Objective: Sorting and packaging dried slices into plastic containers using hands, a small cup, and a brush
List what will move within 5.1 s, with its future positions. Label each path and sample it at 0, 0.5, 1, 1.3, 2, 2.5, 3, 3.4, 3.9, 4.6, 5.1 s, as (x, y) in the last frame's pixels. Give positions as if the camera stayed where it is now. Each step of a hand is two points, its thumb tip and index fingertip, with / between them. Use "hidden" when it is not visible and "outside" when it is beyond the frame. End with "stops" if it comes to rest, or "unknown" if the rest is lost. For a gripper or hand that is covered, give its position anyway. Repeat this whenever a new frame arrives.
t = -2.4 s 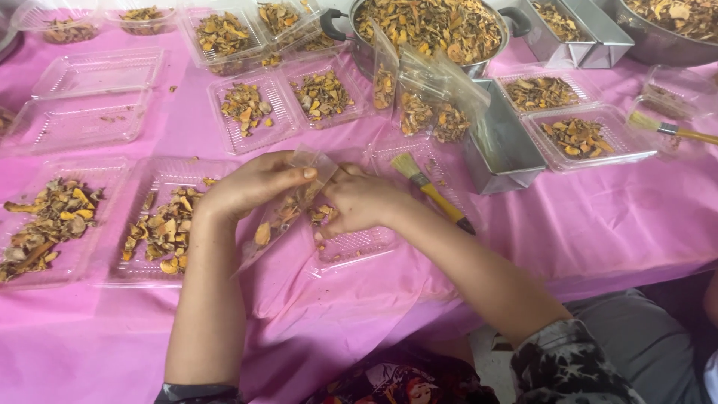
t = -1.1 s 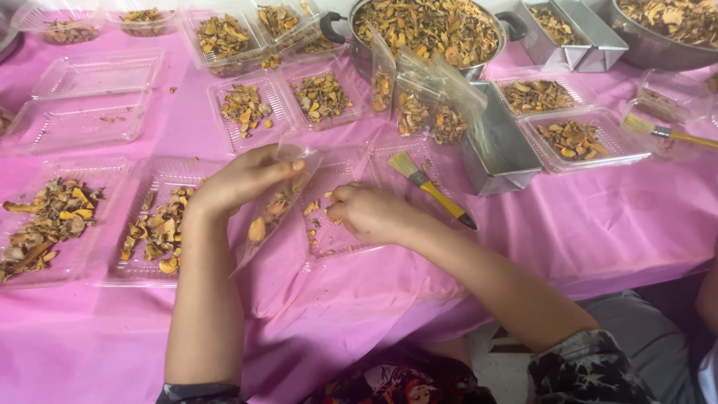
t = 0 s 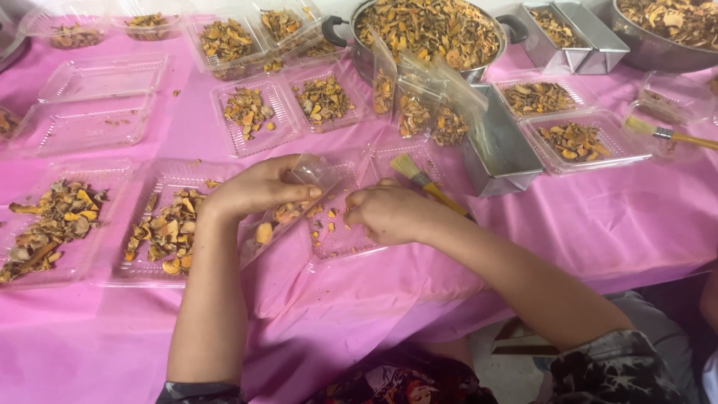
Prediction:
clear zip bag of dried slices: (287, 211) (284, 212) (280, 205) (279, 203) (279, 197) stops
pinch of dried orange slices: hidden hidden hidden hidden (345, 221) (345, 221) (345, 221) (327, 231) (336, 226) (350, 218) (354, 228)
left hand: (323, 197)/(328, 175) (329, 215)/(334, 189) (311, 189)/(319, 166) (323, 181)/(321, 166) (312, 169)/(313, 161) (312, 159)/(308, 163) (316, 166)/(305, 170) (317, 164)/(306, 171) (313, 160)/(301, 168) stops
right hand: (369, 235)/(350, 225) (357, 181)/(346, 181) (330, 198)/(317, 171) (311, 237)/(313, 225) (305, 197)/(314, 190) (340, 193)/(335, 187) (332, 189)/(320, 191) (335, 230)/(333, 230) (320, 241)/(321, 238) (352, 230)/(350, 220) (367, 240)/(361, 239)

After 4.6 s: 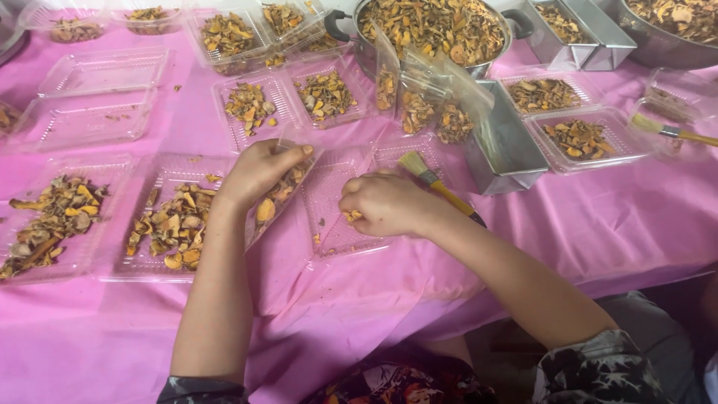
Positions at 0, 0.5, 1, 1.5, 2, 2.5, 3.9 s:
clear zip bag of dried slices: (280, 192) (281, 191) (285, 197) (294, 196) (292, 203) (292, 206) (285, 183)
pinch of dried orange slices: (352, 215) (357, 226) (357, 155) hidden hidden hidden hidden
left hand: (310, 159)/(302, 165) (310, 158)/(301, 165) (327, 190)/(326, 156) (314, 188)/(331, 149) (313, 188)/(331, 157) (314, 190)/(330, 163) (301, 162)/(309, 131)
right hand: (355, 227)/(352, 217) (369, 237)/(363, 237) (359, 158)/(346, 159) (339, 149)/(314, 129) (355, 227)/(350, 213) (349, 223)/(355, 222) (321, 245)/(327, 243)

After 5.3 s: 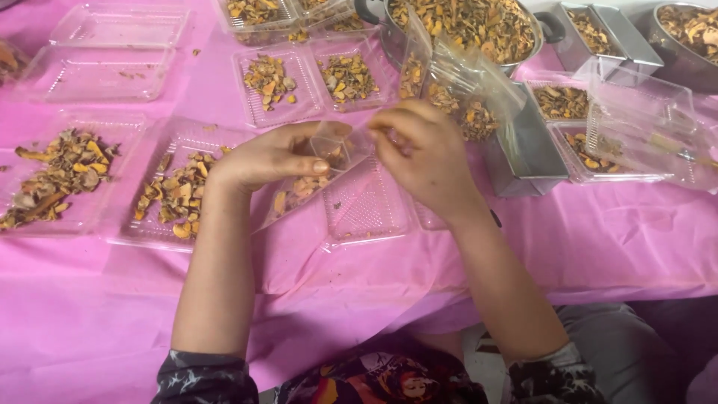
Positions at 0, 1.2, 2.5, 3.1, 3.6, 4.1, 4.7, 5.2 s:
clear zip bag of dried slices: (312, 177) (545, 336) (510, 343) (572, 226) (436, 86) (455, 91) (471, 91) (471, 91)
clear plastic clamshell container: (398, 187) (398, 187) (398, 187) (398, 183) (355, 202) (346, 205) (344, 206) (358, 206)
yellow-handled brush: (465, 183) (465, 183) (465, 183) (465, 183) (465, 183) (465, 183) (415, 214) (435, 135)
left hand: (331, 169)/(356, 128) (351, 152)/(369, 123) (491, 344)/(495, 338) (400, 251)/(398, 223) (328, 274)/(330, 261) (309, 281)/(310, 267) (311, 282)/(314, 263) (368, 253)/(385, 234)
right hand: (365, 135)/(362, 126) (594, 331)/(596, 330) (491, 347)/(477, 335) (631, 235)/(622, 240) (450, 75)/(460, 55) (478, 79)/(499, 44) (415, 225)/(417, 210) (447, 159)/(432, 130)

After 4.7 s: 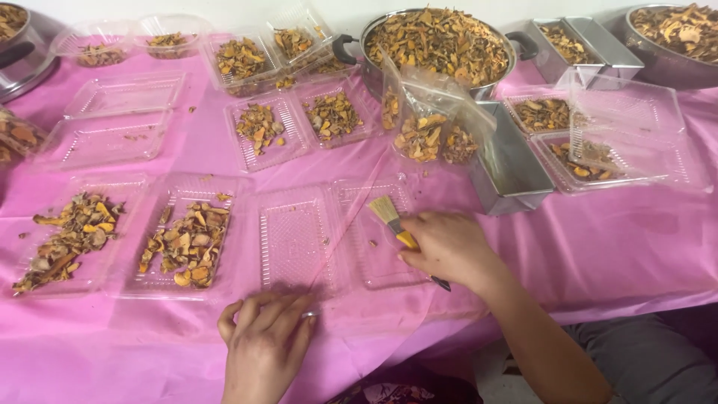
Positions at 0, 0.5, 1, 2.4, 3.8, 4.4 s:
clear plastic clamshell container: (335, 238) (348, 238) (323, 276) (156, 287) (276, 127) (310, 127)
yellow-handled brush: (407, 239) (412, 164) (337, 126) (290, 205) (398, 287) (428, 313)
clear clamshell container with dried slices: (296, 123) (296, 123) (291, 124) (312, 160) (363, 227) (374, 253)
left hand: (310, 316)/(311, 297) (363, 281)/(377, 262) (338, 352)/(347, 327) outside/(176, 362) (285, 156)/(279, 166) (265, 241)/(249, 241)
right hand: (409, 249)/(411, 234) (430, 184)/(414, 157) (355, 144)/(346, 141) (316, 200)/(321, 211) (418, 288)/(396, 274) (445, 312)/(421, 302)

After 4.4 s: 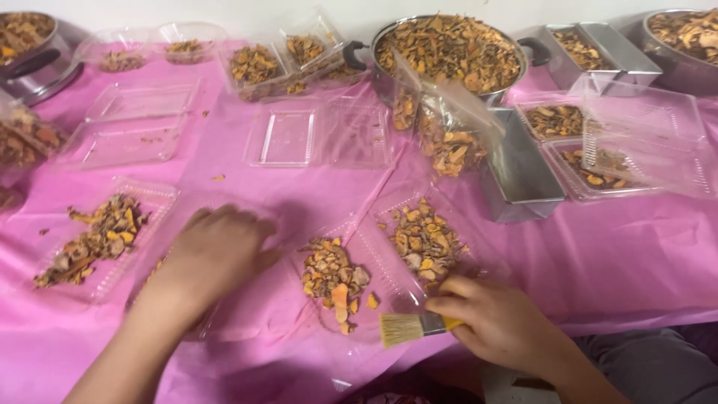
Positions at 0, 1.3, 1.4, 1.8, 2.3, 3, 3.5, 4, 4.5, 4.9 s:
clear plastic clamshell container: (319, 134) (317, 129) (305, 127) stops
yellow-handled brush: (433, 323) (411, 337) (405, 337) (385, 294) (473, 229) (476, 230) (492, 222) (516, 209) (501, 213) (495, 215)
clear clamshell container with dried slices: (379, 261) (372, 262) (369, 260) (350, 230) (348, 234) stops
left hand: (272, 246)/(257, 246) (325, 153)/(326, 151) (322, 150)/(322, 147) (319, 164)/(319, 149) (323, 201)/(322, 183) (324, 211)/(323, 196) stops
right hand: (451, 322)/(427, 311) (432, 335)/(411, 322) (425, 332)/(406, 320) (406, 297)/(385, 278) (485, 257)/(483, 225) (481, 255)/(488, 228) (488, 252)/(498, 232) (510, 244)/(526, 225) (503, 253)/(510, 228) (499, 250)/(505, 229)

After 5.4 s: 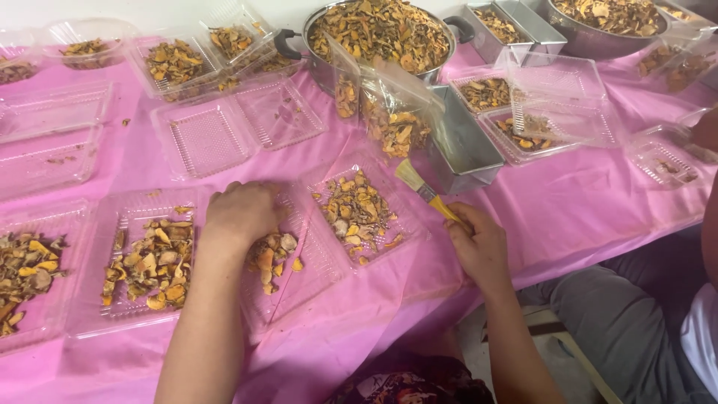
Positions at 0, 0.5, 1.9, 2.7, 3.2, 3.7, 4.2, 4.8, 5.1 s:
yellow-handled brush: (432, 198) (432, 197) (428, 198) (477, 139) (462, 148) stops
clear clamshell container with dried slices: (312, 232) (311, 234) (313, 232) (315, 234) (317, 236) (312, 223) (329, 223) stops
left hand: (284, 213)/(277, 201) (285, 213)/(279, 200) (286, 212)/(279, 199) (283, 212)/(277, 201) (279, 214)/(274, 206) (263, 194)/(264, 200) (258, 196)/(257, 190) (253, 196)/(254, 192) (252, 190)/(255, 189)
right hand: (448, 226)/(448, 207) (449, 225)/(448, 207) (445, 227)/(445, 206) (490, 163)/(487, 149) (392, 215)/(382, 197) (469, 199)/(459, 171) (327, 274)/(315, 263) (273, 231)/(274, 225) (288, 246)/(281, 246)

